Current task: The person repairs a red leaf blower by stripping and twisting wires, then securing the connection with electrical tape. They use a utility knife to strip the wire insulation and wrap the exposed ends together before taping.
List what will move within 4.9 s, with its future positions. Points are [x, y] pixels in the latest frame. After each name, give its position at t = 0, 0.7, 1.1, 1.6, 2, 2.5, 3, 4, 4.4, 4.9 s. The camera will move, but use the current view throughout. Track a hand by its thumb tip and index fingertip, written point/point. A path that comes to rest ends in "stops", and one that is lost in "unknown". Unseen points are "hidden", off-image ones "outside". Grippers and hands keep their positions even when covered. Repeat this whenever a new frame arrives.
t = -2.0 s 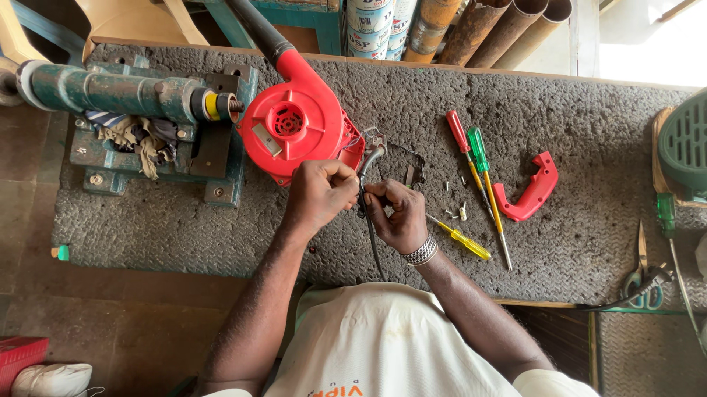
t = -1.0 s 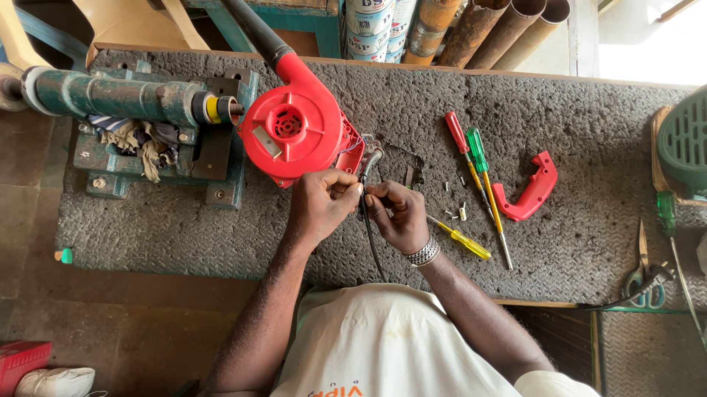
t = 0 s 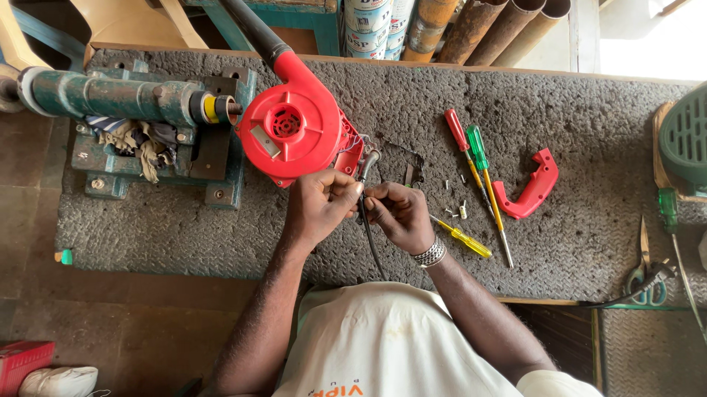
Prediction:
black power cord: [361, 198] [373, 197] [374, 195] [372, 196] [375, 196] [371, 194] [376, 195] [368, 196] stops
left hand: [357, 186]/[357, 190] [367, 187]/[369, 188] [371, 174]/[373, 184] [366, 179]/[370, 186] [371, 175]/[372, 182] [370, 169]/[368, 183] [368, 172]/[373, 183] [365, 189]/[355, 199] [359, 194]/[350, 199] [355, 193]/[346, 201]
right hand: [369, 203]/[366, 198] [380, 192]/[378, 192] [386, 199]/[395, 196] [384, 192]/[382, 205] [385, 192]/[378, 182] [383, 195]/[387, 187] [389, 192]/[389, 199] [372, 202]/[371, 190] [371, 207]/[368, 191] [369, 202]/[366, 195]

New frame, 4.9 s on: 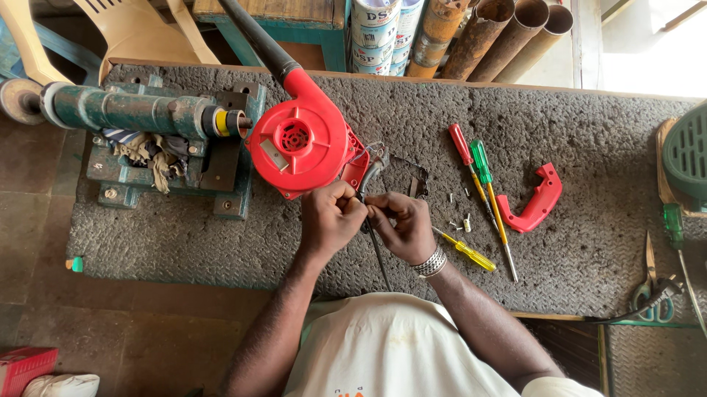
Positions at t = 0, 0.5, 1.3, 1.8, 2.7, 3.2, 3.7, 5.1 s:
black power cord: [365, 206] [377, 203] [378, 206] [377, 205] [377, 203] [378, 206] [381, 205] [389, 209]
green-handled utility knife: [413, 190] [413, 190] [413, 190] [413, 190] [405, 196] [406, 199] [446, 173] [450, 192]
left hand: [357, 201]/[348, 209] [369, 197]/[360, 202] [368, 194]/[372, 204] [368, 188]/[368, 203] [379, 203]/[383, 188] [375, 201]/[384, 187] [377, 203]/[385, 185] [380, 201]/[391, 193]
right hand: [371, 209]/[367, 202] [382, 199]/[387, 198] [387, 203]/[378, 209] [412, 178]/[402, 184] [407, 205]/[411, 182] [415, 206]/[406, 202] [451, 179]/[441, 180] [434, 203]/[415, 202]

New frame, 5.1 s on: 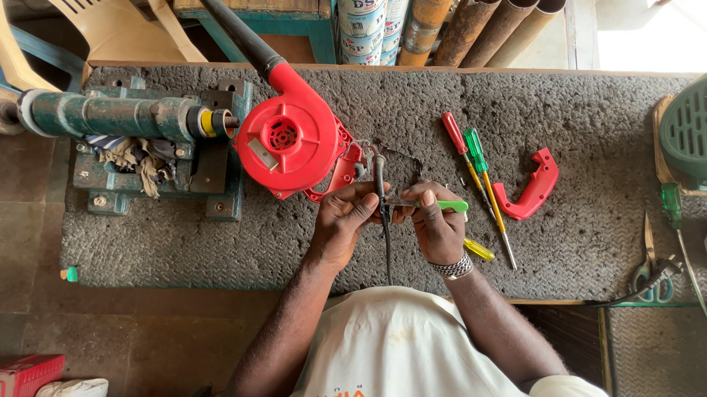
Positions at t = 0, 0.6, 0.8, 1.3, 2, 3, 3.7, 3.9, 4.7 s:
green-handled utility knife: [429, 204] [430, 216] [428, 218] [420, 224] [415, 231] [418, 235] [436, 209] [430, 199] [400, 176]
right hand: [429, 197]/[409, 197] [406, 203]/[416, 206] [403, 203]/[416, 210] [397, 203]/[410, 210] [394, 211]/[407, 219] [393, 216]/[407, 222] [418, 199]/[417, 195] [408, 185]/[407, 181] [377, 220]/[381, 212]

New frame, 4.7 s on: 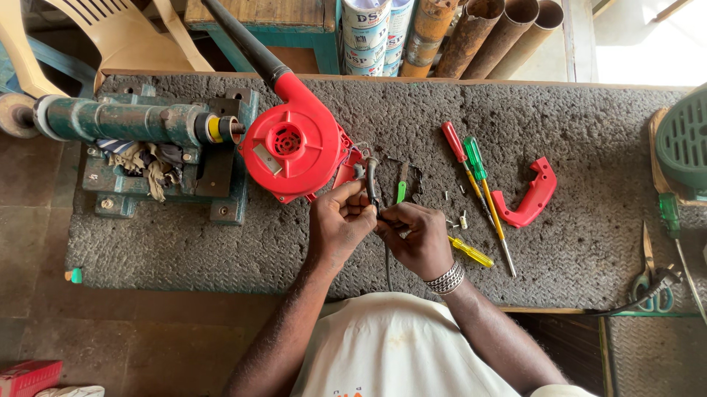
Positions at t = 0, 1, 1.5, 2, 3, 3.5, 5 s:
black power cord: [377, 212] [374, 212] [378, 207] [386, 205] [390, 206] [383, 204] [381, 205]
left hand: [372, 210]/[375, 186] [370, 210]/[375, 182] [372, 210]/[375, 181] [380, 208]/[379, 178] [381, 211]/[378, 175] stops
right hand: [378, 226]/[382, 217] [373, 222]/[379, 217] [384, 218]/[383, 209] [392, 206]/[390, 199] [395, 203]/[389, 200] [395, 209]/[390, 200] [395, 209]/[387, 202]

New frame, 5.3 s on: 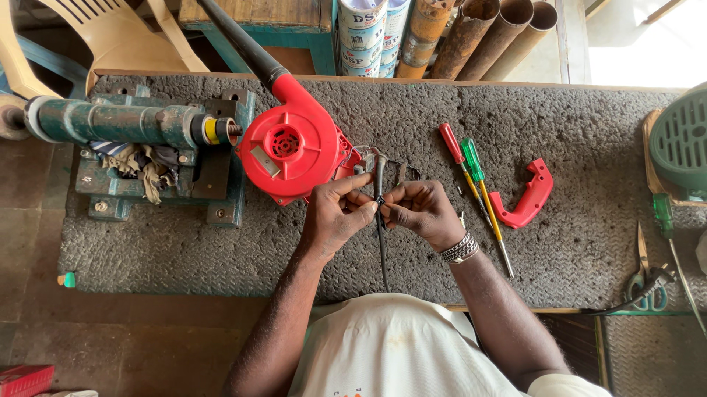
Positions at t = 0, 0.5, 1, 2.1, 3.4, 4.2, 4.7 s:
left hand: [374, 208]/[375, 171] [375, 204]/[377, 174] [371, 206]/[371, 176] [366, 208]/[351, 159] [367, 206]/[360, 211] [374, 207]/[369, 207] [373, 210]/[364, 214]

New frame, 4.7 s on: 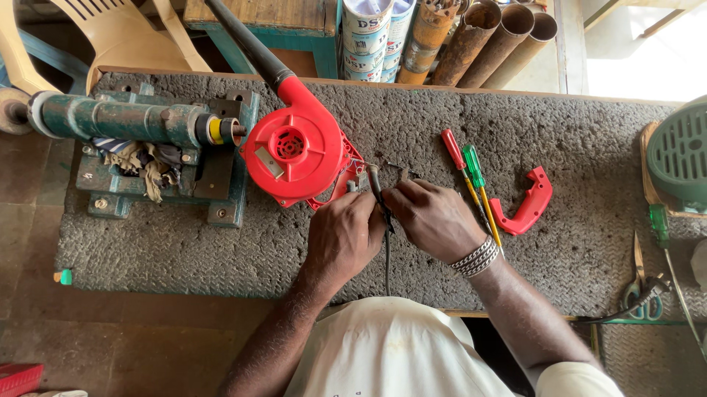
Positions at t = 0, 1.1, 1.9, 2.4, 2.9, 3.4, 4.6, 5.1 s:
green-handled utility knife: [402, 174] [402, 174] [402, 174] [398, 198] [454, 185] [418, 211] [400, 218] [400, 221]
left hand: [376, 211]/[367, 215] [378, 208]/[367, 216] [371, 205]/[368, 214] [371, 205]/[386, 197] stops
right hand: [399, 218]/[387, 194] [394, 205]/[395, 214] [425, 183]/[421, 174] [412, 194]/[399, 189] [457, 188]/[446, 180] [413, 202]/[416, 192] [405, 205]/[411, 198] [403, 206]/[408, 204]

